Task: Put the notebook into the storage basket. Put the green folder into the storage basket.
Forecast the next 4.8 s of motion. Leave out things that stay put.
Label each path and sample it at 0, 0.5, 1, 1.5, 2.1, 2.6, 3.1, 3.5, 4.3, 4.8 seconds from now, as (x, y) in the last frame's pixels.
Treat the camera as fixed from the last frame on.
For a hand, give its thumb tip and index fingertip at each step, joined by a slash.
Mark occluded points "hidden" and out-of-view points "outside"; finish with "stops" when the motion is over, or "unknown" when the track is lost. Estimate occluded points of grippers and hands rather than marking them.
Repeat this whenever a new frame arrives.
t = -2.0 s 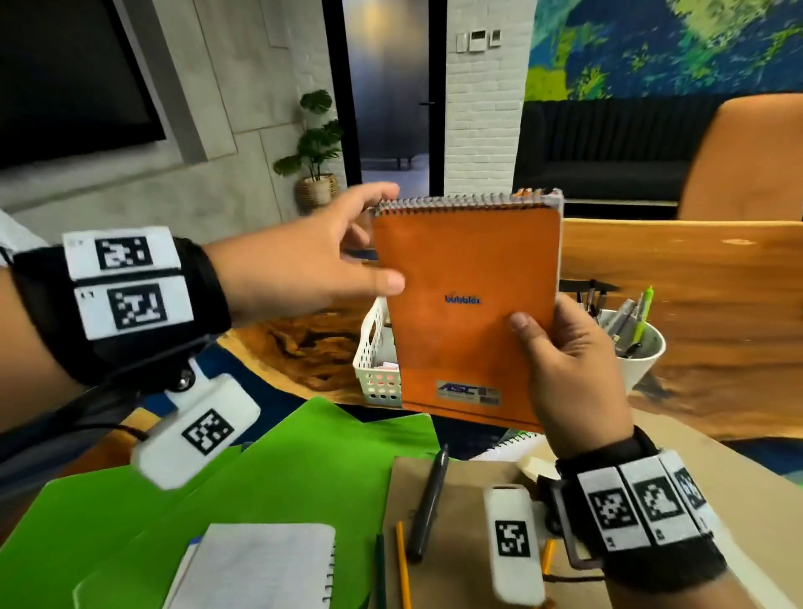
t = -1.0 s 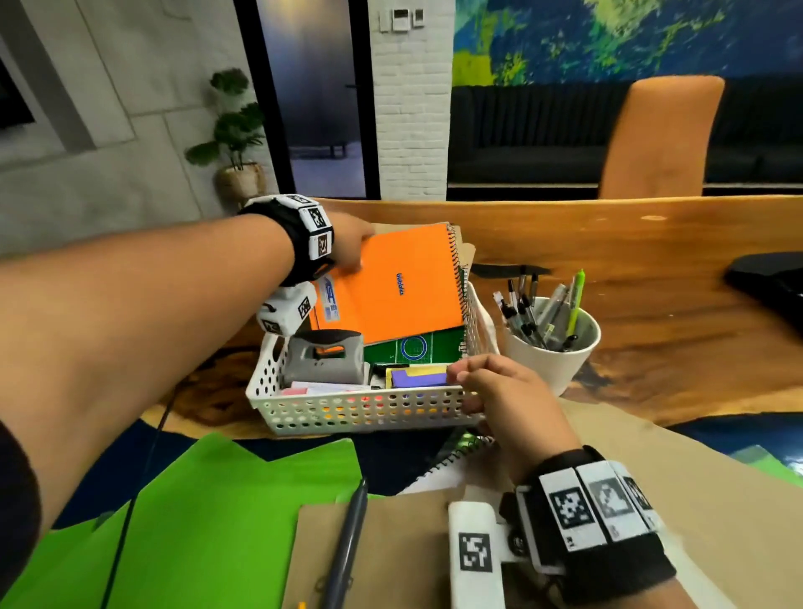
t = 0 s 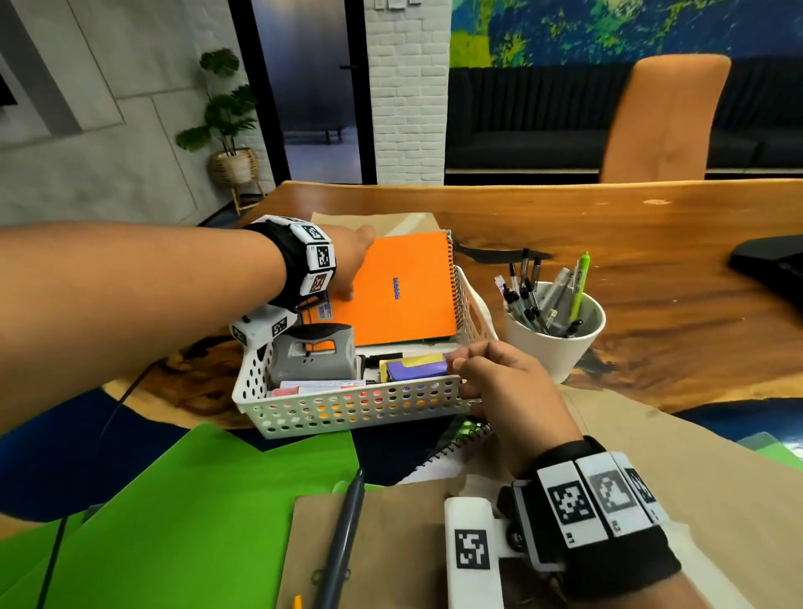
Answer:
orange spiral notebook: (391, 289) (385, 301) (367, 308) stops
green folder with label: (31, 552) (31, 552) (31, 552) (31, 552) (31, 552) outside outside outside hidden hidden
white plastic storage basket: (361, 379) (360, 388) (365, 390) (372, 387) (388, 381) stops
left hand: (352, 297)/(355, 247) (358, 300)/(359, 244) (258, 384)/(224, 380) (139, 555)/(131, 482) (97, 491)/(85, 460) outside outside outside unknown
right hand: (457, 362)/(446, 364) (459, 364)/(446, 367) (451, 356)/(436, 359) (436, 361)/(426, 364) (442, 362)/(431, 364) (440, 362)/(430, 363) (440, 365)/(430, 363) (430, 368)/(423, 370) unknown

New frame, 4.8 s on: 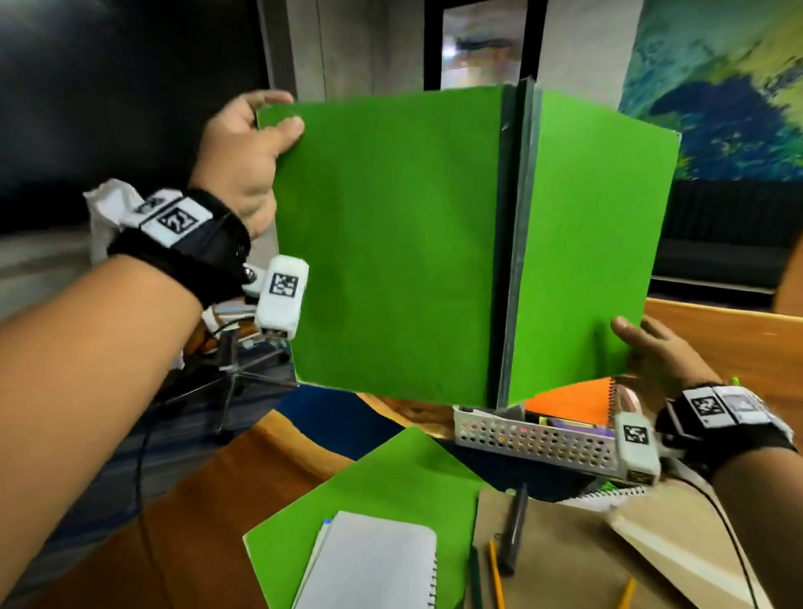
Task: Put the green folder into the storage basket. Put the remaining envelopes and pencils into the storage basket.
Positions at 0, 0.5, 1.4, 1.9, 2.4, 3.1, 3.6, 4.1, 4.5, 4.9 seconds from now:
orange spiral notebook: (575, 402) (575, 402) (575, 402) (558, 381) (543, 361) (554, 369) stops
green folder with label: hidden (469, 303) (447, 267) (444, 268) (441, 269) (489, 305) (492, 307) (499, 319) stops
brown envelope with white tape: (690, 546) (690, 546) (690, 546) (690, 546) (690, 546) (690, 546) (690, 546) (690, 546) outside outside
stack of brown envelopes: (542, 333) (542, 333) (542, 333) (548, 311) (553, 291) (554, 294) (553, 302) stops
green steno notebook: hidden hidden hidden hidden hidden (551, 342) (492, 347) hidden hidden hidden

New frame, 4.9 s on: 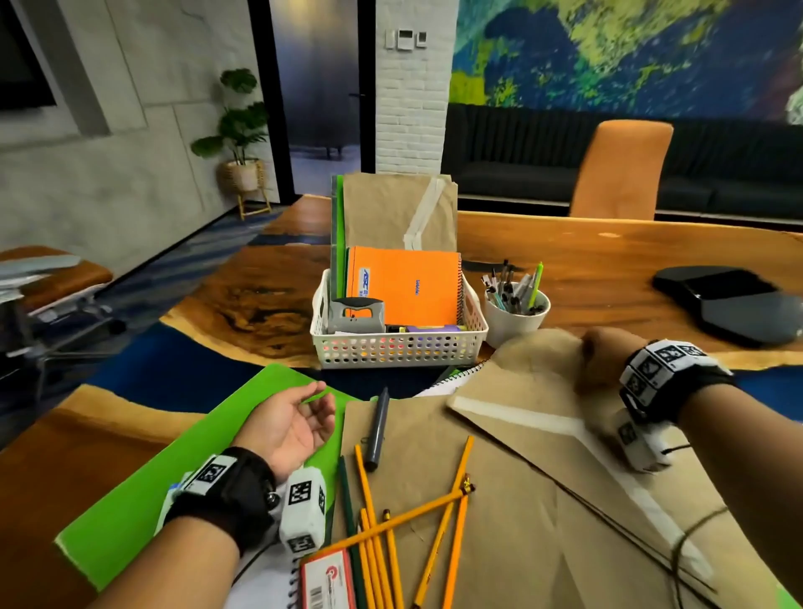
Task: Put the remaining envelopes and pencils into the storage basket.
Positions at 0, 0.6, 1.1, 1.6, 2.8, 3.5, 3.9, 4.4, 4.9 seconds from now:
brown envelope with white tape: (590, 439) (501, 365) (496, 407) (350, 208) (311, 105) (392, 208) (400, 206) stops
brown envelope with clear tape: hidden (493, 420) (493, 420) (493, 420) (493, 420) (493, 420) (493, 420) (463, 351) (313, 124)
left hand: (318, 387)/(325, 386) (319, 386)/(327, 384) (360, 368)/(350, 359) (252, 277)/(250, 257) (268, 138)/(268, 126) (340, 241)/(350, 238) (366, 277)/(363, 275) (379, 334)/(391, 325) (227, 77)/(233, 77)
right hand: (576, 390)/(585, 367) (515, 281)/(499, 275) (472, 334)/(475, 321) (469, 281)/(520, 235) (424, 267)/(426, 264) (439, 252)/(425, 247) (442, 332)/(439, 315) (434, 244)/(433, 240) (426, 253)/(426, 249)

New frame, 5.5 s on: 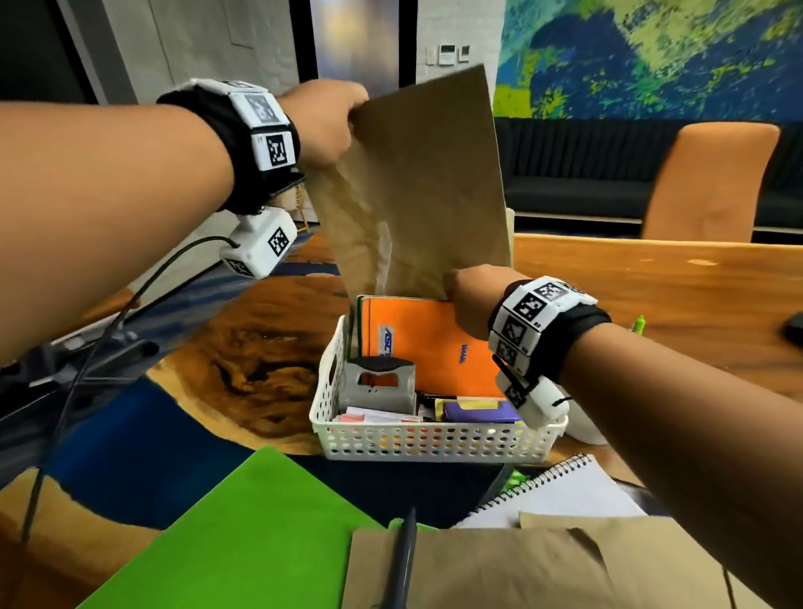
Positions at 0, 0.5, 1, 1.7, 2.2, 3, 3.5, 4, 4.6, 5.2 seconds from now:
brown envelope with clear tape: (414, 195) (439, 248) stops
black marker: (403, 561) (403, 561) (403, 561) (403, 561) (403, 561) (403, 561) (403, 561) (403, 561) (403, 561) (390, 377)
purple stapler: (481, 411) (481, 411) (481, 411) (481, 411) (481, 411) (481, 411) (475, 406) (470, 402) (464, 393) (464, 393)
yellow pencil with eraser: outside outside outside outside (406, 405) hidden hidden hidden hidden hidden
long yellow pencil: outside outside outside outside outside outside (372, 482) hidden hidden hidden
left hand: (341, 126)/(361, 129) (430, 191)/(432, 166) (389, 601)/(373, 592) outside (258, 473)/(270, 478) (275, 475)/(289, 475) stops
right hand: (472, 302)/(463, 303) (485, 298)/(462, 279) (509, 606)/(485, 589) outside (457, 400)/(450, 400) outside (452, 449)/(438, 441) (493, 403)/(478, 413) (458, 375)/(457, 368) (452, 378)/(434, 375)

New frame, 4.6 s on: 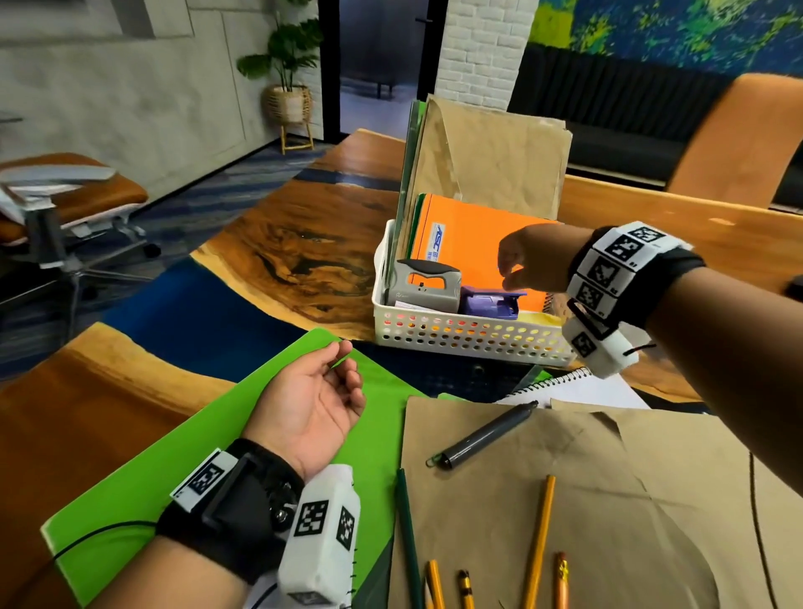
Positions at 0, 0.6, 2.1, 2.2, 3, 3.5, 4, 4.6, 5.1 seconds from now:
black marker: (487, 436) (457, 269) (493, 302) stops
dark green pencil: (408, 540) (408, 540) (402, 566) (419, 531) (473, 298) hidden hidden hidden hidden
yellow pencil: (435, 585) (435, 585) (435, 585) (435, 585) (435, 585) (435, 585) outside (479, 268) (483, 306)
left hand: (339, 346)/(353, 343) (341, 347)/(355, 344) (414, 466)/(406, 464) (409, 407)/(401, 405) (428, 295)/(434, 291) (424, 298)/(445, 296) (455, 571)/(402, 548) (405, 218)/(411, 223) (412, 282)/(417, 282)
right hand: (507, 282)/(505, 277) (510, 278)/(492, 275) (576, 366)/(557, 358) (579, 360)/(565, 354) (588, 345)/(589, 322) stops

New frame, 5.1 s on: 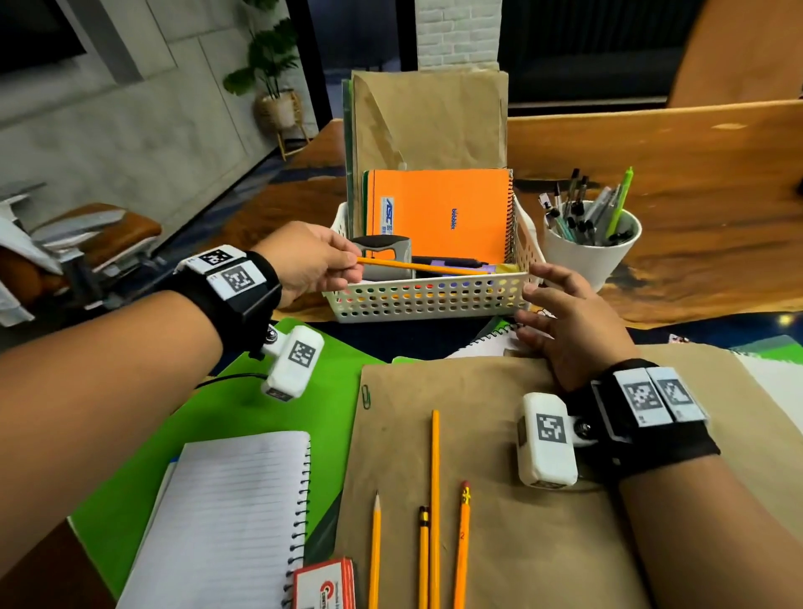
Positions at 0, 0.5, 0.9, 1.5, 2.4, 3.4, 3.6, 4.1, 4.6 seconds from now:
long yellow pencil: (435, 509) (435, 509) (435, 528) (392, 280) stops
orange pencil with red eraser: (462, 546) (462, 546) (462, 546) (462, 546) (392, 551) hidden hidden hidden hidden
sharpened yellow pencil: (375, 551) (375, 551) (375, 551) (375, 551) (375, 551) (375, 551) (371, 585) (371, 502) (405, 257)
yellow pencil with black ferrule: (424, 559) (424, 559) (424, 559) (424, 559) (424, 559) (424, 559) (382, 584) (385, 539) (350, 524)
left hand: (352, 258)/(357, 257) (392, 282)/(393, 273) (423, 444)/(437, 440) (366, 274)/(377, 273) (420, 474)/(382, 477) (401, 339)/(391, 336) (393, 494)/(343, 477) (385, 404)/(370, 414) (336, 243)/(342, 242)
right hand: (522, 290)/(525, 264) (522, 288)/(525, 264) (524, 288)/(526, 263) (523, 288)/(525, 264) (522, 289)/(525, 264) (522, 287)/(525, 264) (522, 287)/(525, 263) (547, 274)/(546, 249) (512, 290)/(512, 261)

